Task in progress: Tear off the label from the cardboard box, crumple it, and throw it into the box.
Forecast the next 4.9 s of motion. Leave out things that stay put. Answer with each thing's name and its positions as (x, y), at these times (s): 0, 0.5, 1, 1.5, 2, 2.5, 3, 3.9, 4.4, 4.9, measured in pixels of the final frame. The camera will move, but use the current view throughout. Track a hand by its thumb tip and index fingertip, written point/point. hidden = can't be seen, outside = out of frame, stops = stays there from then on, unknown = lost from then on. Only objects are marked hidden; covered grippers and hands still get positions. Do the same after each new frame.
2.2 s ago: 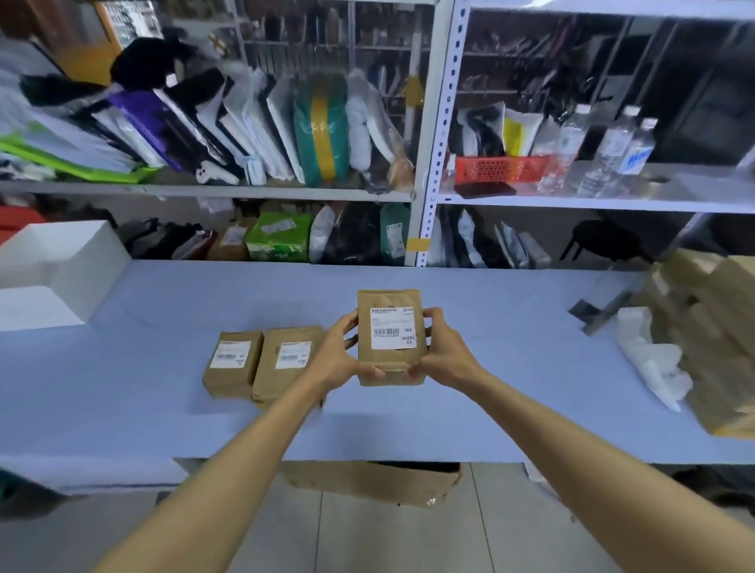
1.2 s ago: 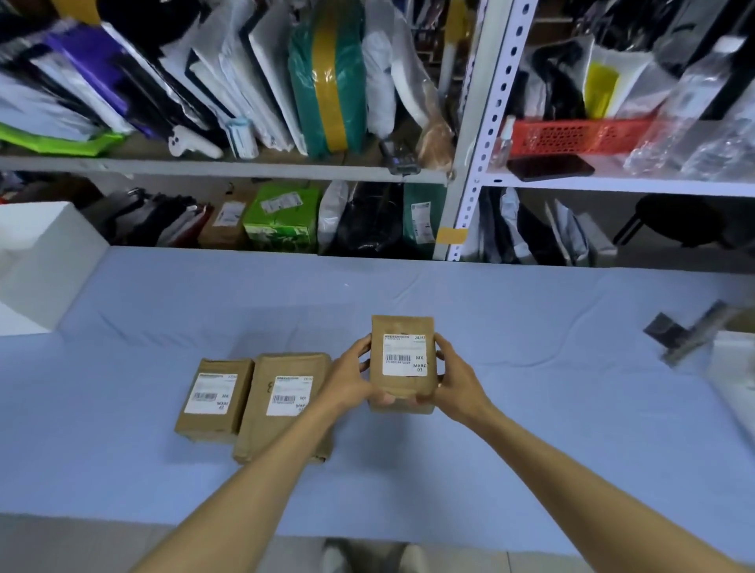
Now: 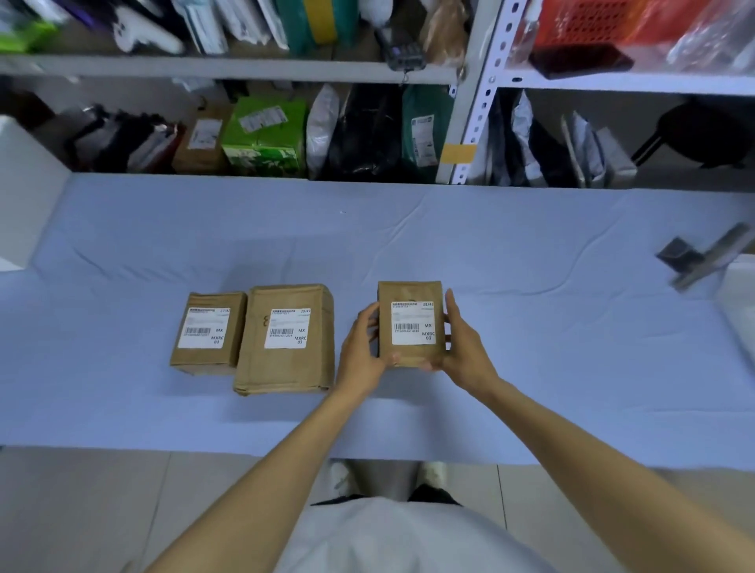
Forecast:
left hand: (400, 360)/(382, 306) (400, 356)/(384, 303) (400, 362)/(388, 308) (396, 363)/(396, 316) (399, 362)/(391, 309) (398, 363)/(401, 322) (400, 363)/(392, 308) (396, 320)/(392, 309) (395, 311)/(392, 312) (394, 324)/(391, 307)
right hand: (424, 359)/(448, 288) (427, 357)/(443, 292) (428, 367)/(438, 300) (426, 370)/(438, 301) (425, 370)/(439, 302) (426, 371)/(439, 302) (427, 371)/(440, 302) (426, 375)/(440, 306) (426, 374)/(443, 303) (426, 374)/(446, 304)

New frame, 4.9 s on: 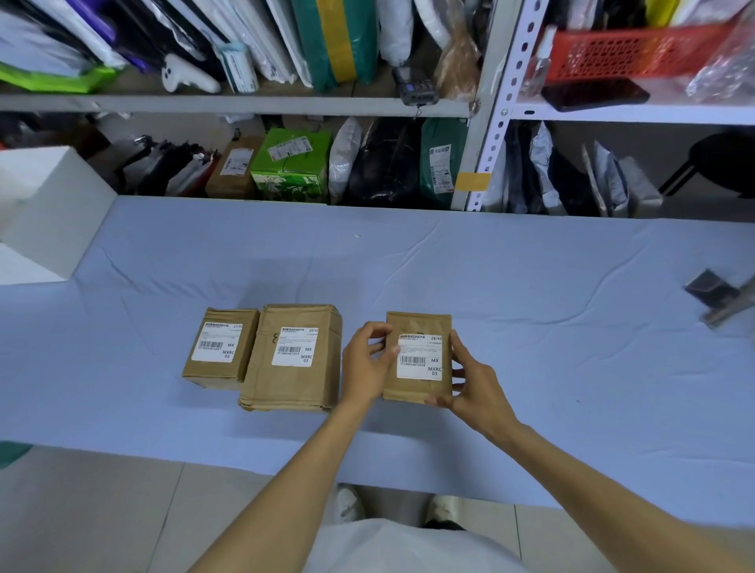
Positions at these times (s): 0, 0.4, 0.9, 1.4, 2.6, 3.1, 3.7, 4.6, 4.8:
left hand: (397, 348)/(395, 331) (399, 375)/(384, 331) (397, 347)/(395, 331) (399, 340)/(395, 338) (399, 343)/(399, 343) (405, 346)/(404, 345) stops

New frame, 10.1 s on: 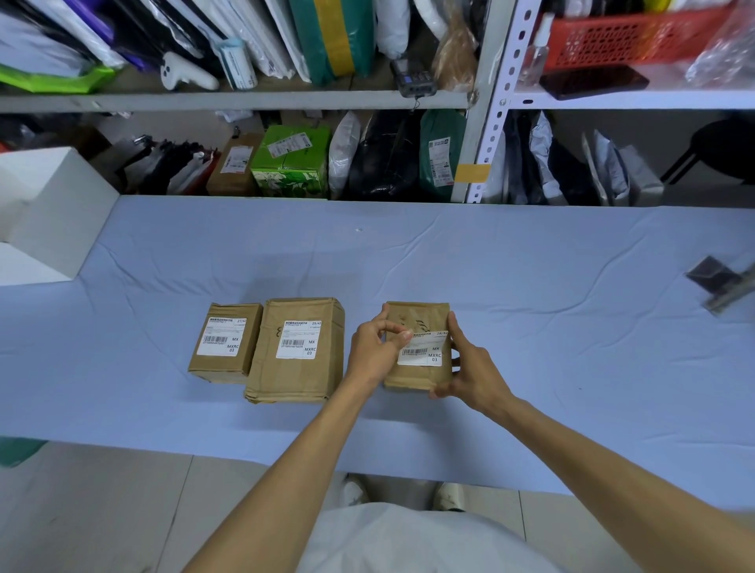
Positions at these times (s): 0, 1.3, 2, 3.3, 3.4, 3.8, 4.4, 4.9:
white barcode label: (422, 350) (423, 350) (409, 318) (384, 297) (384, 294) (384, 300) (382, 304) (377, 308)
left hand: (413, 333)/(412, 333) (411, 331)/(410, 333) (398, 328)/(391, 304) (401, 356)/(376, 310) (402, 356)/(376, 310) (405, 360)/(376, 313) (407, 358)/(375, 314) (401, 362)/(370, 316)
right hand: (433, 394)/(450, 310) (429, 393)/(445, 312) (434, 392)/(460, 315) (443, 323)/(449, 302) (417, 348)/(452, 305) (429, 329)/(450, 322) (435, 320)/(453, 321) (422, 351)/(441, 313)

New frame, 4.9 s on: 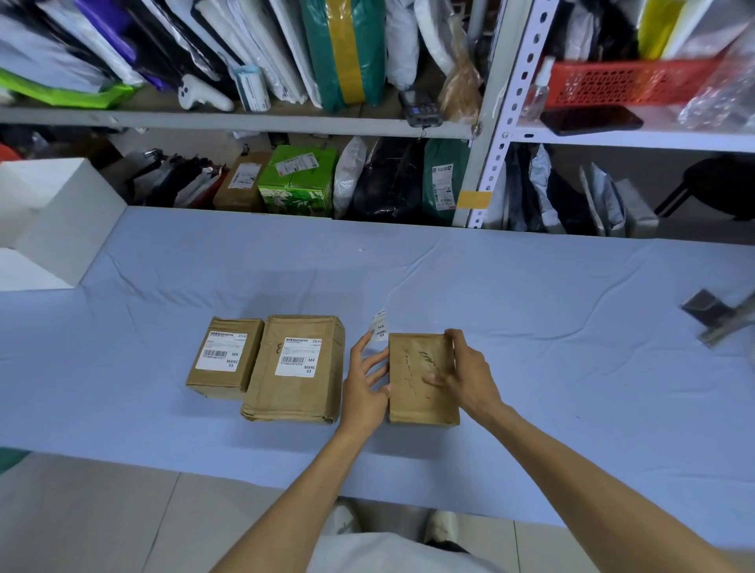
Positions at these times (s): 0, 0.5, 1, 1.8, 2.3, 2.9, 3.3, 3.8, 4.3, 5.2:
white barcode label: (379, 328) (383, 328) (389, 323) (409, 333) (403, 335) (415, 336) (399, 333) (410, 324) (400, 313) (419, 303)
left hand: (401, 384)/(372, 336) (402, 381)/(375, 336) (385, 335)/(380, 316) (402, 349)/(389, 322) (397, 332)/(397, 335) (415, 330)/(419, 329) (400, 328)/(404, 331) (410, 329)/(412, 321) (401, 310)/(396, 306) (426, 304)/(413, 297)
right hand: (422, 374)/(442, 336) (406, 390)/(449, 330) (454, 350)/(459, 333) (427, 340)/(424, 319) (424, 335)/(416, 331) (425, 335)/(415, 332) (402, 328)/(399, 325) (413, 327)/(412, 321) (400, 324)/(396, 307) (428, 300)/(416, 301)

